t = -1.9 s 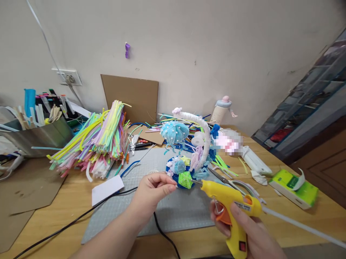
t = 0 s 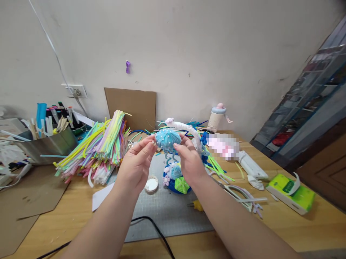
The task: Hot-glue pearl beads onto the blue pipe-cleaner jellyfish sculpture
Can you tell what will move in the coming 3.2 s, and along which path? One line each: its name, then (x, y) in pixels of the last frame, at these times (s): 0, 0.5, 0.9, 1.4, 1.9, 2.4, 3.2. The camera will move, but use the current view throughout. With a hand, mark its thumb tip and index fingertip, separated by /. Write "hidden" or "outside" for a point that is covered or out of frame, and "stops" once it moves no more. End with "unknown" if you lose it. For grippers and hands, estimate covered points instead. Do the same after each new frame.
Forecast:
blue pipe-cleaner jellyfish sculpture: (168, 140) (171, 139) (174, 139) (174, 139) (175, 140) (174, 139) (169, 138)
small white pearl bead: (155, 141) (158, 135) (171, 134) (169, 137) (170, 140) hidden hidden
left hand: (153, 142)/(153, 141) (159, 137)/(158, 135) (171, 135)/(170, 135) (168, 137)/(169, 138) (168, 139)/(171, 140) (168, 137)/(169, 139) (158, 140)/(156, 132)
right hand: (175, 143)/(177, 134) (163, 147)/(181, 135) (163, 148)/(181, 134) (164, 147)/(182, 134) stops

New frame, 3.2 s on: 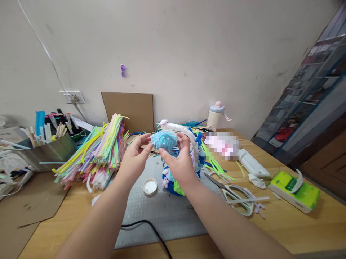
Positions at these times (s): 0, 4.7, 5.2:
left hand: (153, 143)/(152, 134) (165, 195)/(165, 194) (164, 194)/(163, 193)

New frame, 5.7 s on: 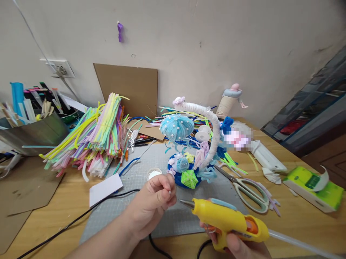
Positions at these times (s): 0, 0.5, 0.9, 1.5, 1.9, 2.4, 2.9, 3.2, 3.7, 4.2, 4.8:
yellow hot glue gun: hidden (220, 216) (221, 217) (220, 216) (219, 217) (221, 218) (222, 214) (238, 202) (235, 203) (241, 205) (251, 208)
small white pearl bead: (171, 192) (171, 198) (172, 198) (171, 198) (171, 198) (172, 198) (173, 197) (166, 188) (160, 175) (155, 170) (153, 170)
left hand: (170, 192)/(168, 192) (170, 197)/(168, 199) (171, 197)/(168, 199) (170, 198)/(167, 200) (170, 198)/(168, 200) (172, 197)/(169, 199) (172, 197)/(169, 199) (166, 187)/(163, 189) (159, 173)/(157, 176) (155, 169)/(153, 172) (154, 167)/(152, 171)

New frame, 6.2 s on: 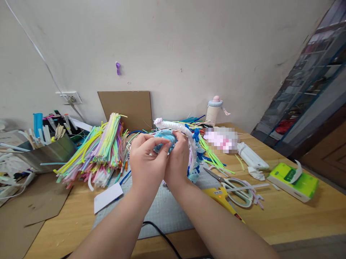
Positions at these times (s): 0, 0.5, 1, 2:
blue pipe-cleaner jellyfish sculpture: (165, 140) (165, 140) (158, 138) (162, 139)
left hand: (168, 143)/(169, 143) (168, 144)/(168, 143) (140, 155)/(139, 150) (144, 176)/(148, 174)
right hand: (165, 144)/(172, 132) (163, 145)/(172, 132) (151, 150)/(173, 131) (224, 203)/(224, 204)

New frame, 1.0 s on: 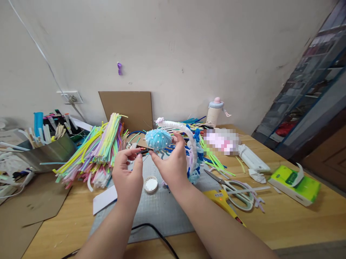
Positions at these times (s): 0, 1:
left hand: (140, 156)/(140, 151) (144, 177)/(148, 175)
right hand: (152, 151)/(174, 132) (225, 206)/(225, 206)

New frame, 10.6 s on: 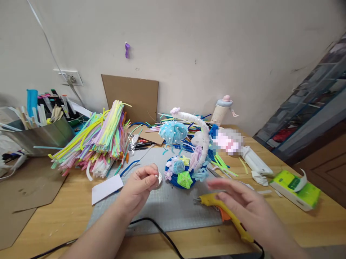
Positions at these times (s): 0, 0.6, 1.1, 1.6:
small white pearl bead: (157, 176) (115, 150) (146, 147) (171, 117)
left hand: (157, 175)/(157, 177) (119, 149)/(120, 151) (148, 148)/(147, 146) (172, 120)/(170, 118)
right hand: (217, 191)/(212, 183) (167, 138)/(188, 123) (166, 140)/(182, 128) (160, 143)/(186, 130)

